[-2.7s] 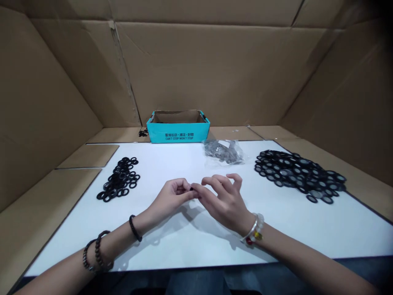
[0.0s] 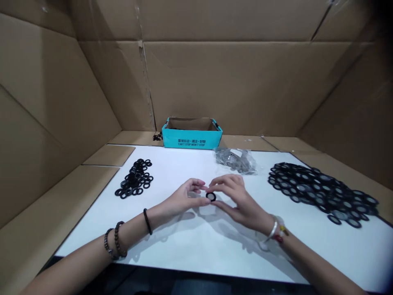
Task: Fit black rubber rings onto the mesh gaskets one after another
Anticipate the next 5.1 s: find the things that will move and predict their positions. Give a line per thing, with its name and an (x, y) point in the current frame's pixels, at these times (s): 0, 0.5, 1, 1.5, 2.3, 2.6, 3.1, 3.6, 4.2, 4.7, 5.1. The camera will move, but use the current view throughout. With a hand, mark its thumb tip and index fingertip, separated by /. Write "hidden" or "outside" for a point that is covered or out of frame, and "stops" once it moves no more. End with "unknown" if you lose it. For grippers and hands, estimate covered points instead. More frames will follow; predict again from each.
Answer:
black rubber ring with mesh center: (211, 197) (304, 162) (318, 164) hidden hidden hidden hidden hidden hidden hidden hidden
black rubber ring: hidden hidden (150, 155) (155, 149) (167, 157) (172, 159) (196, 177) (202, 188) (204, 187) (204, 188) (202, 190)
round metal mesh disc: hidden hidden hidden hidden hidden hidden (209, 183) (203, 189) stops
left hand: (208, 197)/(204, 184) (150, 163)/(147, 164) (152, 156)/(149, 157) (155, 149)/(156, 150) (165, 160)/(167, 159) (171, 158)/(173, 161) (198, 180)/(197, 182) (203, 188)/(201, 191) (205, 190)/(200, 189) (204, 191)/(200, 192) (206, 193)/(202, 195)
right hand: (214, 197)/(209, 191) (301, 160)/(301, 160) (319, 166)/(316, 163) (251, 163)/(247, 165) (237, 165)/(234, 168) (234, 163)/(231, 164) (210, 184)/(210, 184) (202, 191)/(203, 186) (204, 187)/(205, 191) stops

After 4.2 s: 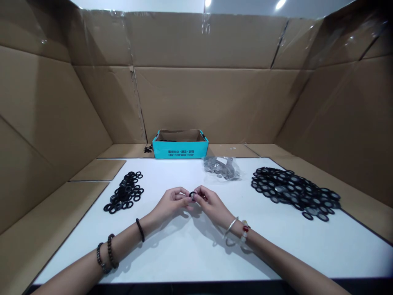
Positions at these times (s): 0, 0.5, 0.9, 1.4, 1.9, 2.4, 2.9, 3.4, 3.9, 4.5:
right hand: (192, 195)/(194, 199) (192, 193)/(193, 200) (192, 196)/(193, 202) (192, 199)/(193, 203) (193, 198)/(192, 203) (193, 200)/(192, 205) (189, 201)/(193, 207) (191, 202)/(195, 211) (195, 196)/(195, 205) (193, 204)/(198, 210)

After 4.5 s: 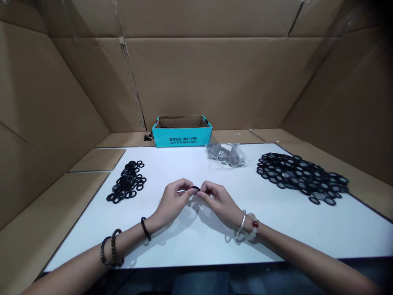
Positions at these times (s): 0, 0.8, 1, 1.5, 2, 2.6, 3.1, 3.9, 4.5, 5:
black rubber ring: (195, 189) (198, 186) (196, 189) (194, 189) (194, 192) (194, 194) (258, 153) hidden hidden hidden
round metal mesh disc: (195, 190) (198, 187) (196, 190) (194, 190) (194, 192) (194, 194) (258, 153) hidden hidden hidden
black rubber ring: hidden hidden hidden hidden hidden hidden hidden hidden (163, 170) (182, 181)
left hand: (197, 190)/(195, 192) (199, 190)/(197, 190) (198, 192)/(197, 193) (198, 192)/(195, 193) (197, 191)/(184, 180) (196, 194)/(184, 181) (153, 164)/(149, 164) (136, 168)/(131, 169) (170, 163)/(167, 168) (185, 183)/(183, 184)
right hand: (198, 192)/(203, 199) (201, 184)/(201, 189) (200, 187)/(200, 192) (200, 189)/(200, 194) (198, 197)/(191, 185) (195, 197)/(195, 187) (254, 154)/(257, 153) (284, 159)/(289, 155) (233, 161)/(230, 163) (234, 158)/(231, 160)

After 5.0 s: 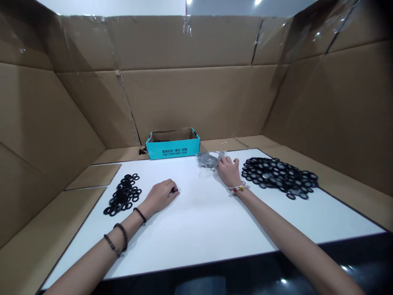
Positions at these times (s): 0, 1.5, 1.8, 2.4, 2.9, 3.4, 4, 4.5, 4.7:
black rubber ring: (175, 189) (176, 184) (181, 188) (185, 191) (186, 190) (188, 194) stops
round metal mesh disc: hidden (217, 168) (191, 186) (187, 191) stops
left hand: (178, 191)/(176, 192) (177, 183)/(176, 187) (182, 183)/(179, 191) (189, 189)/(184, 195) (188, 191)/(185, 191) (190, 195)/(187, 196) (191, 196)/(188, 196) (190, 195)/(188, 196) (189, 193)/(187, 195)
right hand: (221, 165)/(219, 167) (219, 167)/(219, 168) (192, 187)/(192, 189) (188, 191)/(188, 192) (187, 191)/(189, 194) (189, 195)/(192, 197) stops

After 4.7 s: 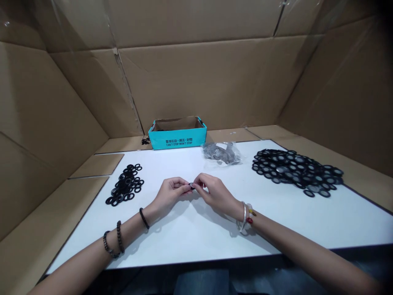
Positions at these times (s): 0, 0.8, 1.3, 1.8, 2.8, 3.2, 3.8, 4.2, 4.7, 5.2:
black rubber ring: (192, 186) (191, 183) (189, 186) (190, 188) (190, 190) (192, 199) (192, 195) (192, 194) (187, 188) (188, 190)
round metal mesh disc: (192, 186) hidden hidden hidden hidden (192, 199) (192, 195) (192, 194) (187, 188) hidden
left hand: (193, 186)/(191, 188) (191, 185)/(190, 185) (193, 185)/(191, 189) (190, 189)/(191, 193) (193, 190)/(190, 192) (195, 202)/(193, 204) (195, 194)/(193, 197) (196, 193)/(193, 197) (189, 188)/(190, 191) (190, 189)/(191, 191)
right hand: (194, 185)/(196, 190) (191, 186)/(196, 191) (192, 186)/(197, 193) (193, 188)/(197, 196) (193, 194)/(201, 205) (193, 205)/(194, 194) (196, 200)/(190, 190) (194, 196)/(193, 188) (190, 192)/(184, 181) (189, 191)/(186, 185)

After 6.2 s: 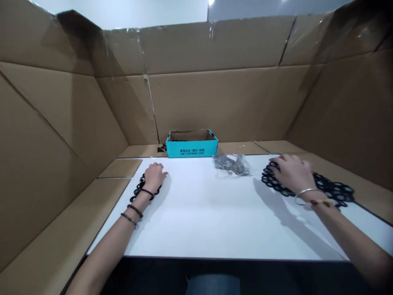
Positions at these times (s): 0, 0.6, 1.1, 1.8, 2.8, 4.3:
black rubber ring: hidden (158, 173) (161, 163) (202, 187) (205, 188) (205, 190)
left hand: (167, 173)/(165, 170) (159, 173)/(156, 175) (163, 163)/(163, 164) (202, 181)/(201, 189) (206, 187)/(204, 190) (207, 190)/(203, 191)
right hand: (272, 165)/(271, 163) (262, 170)/(264, 173) (231, 171)/(230, 175) (205, 185)/(207, 182) (205, 185)/(206, 189) (204, 190)/(207, 194)

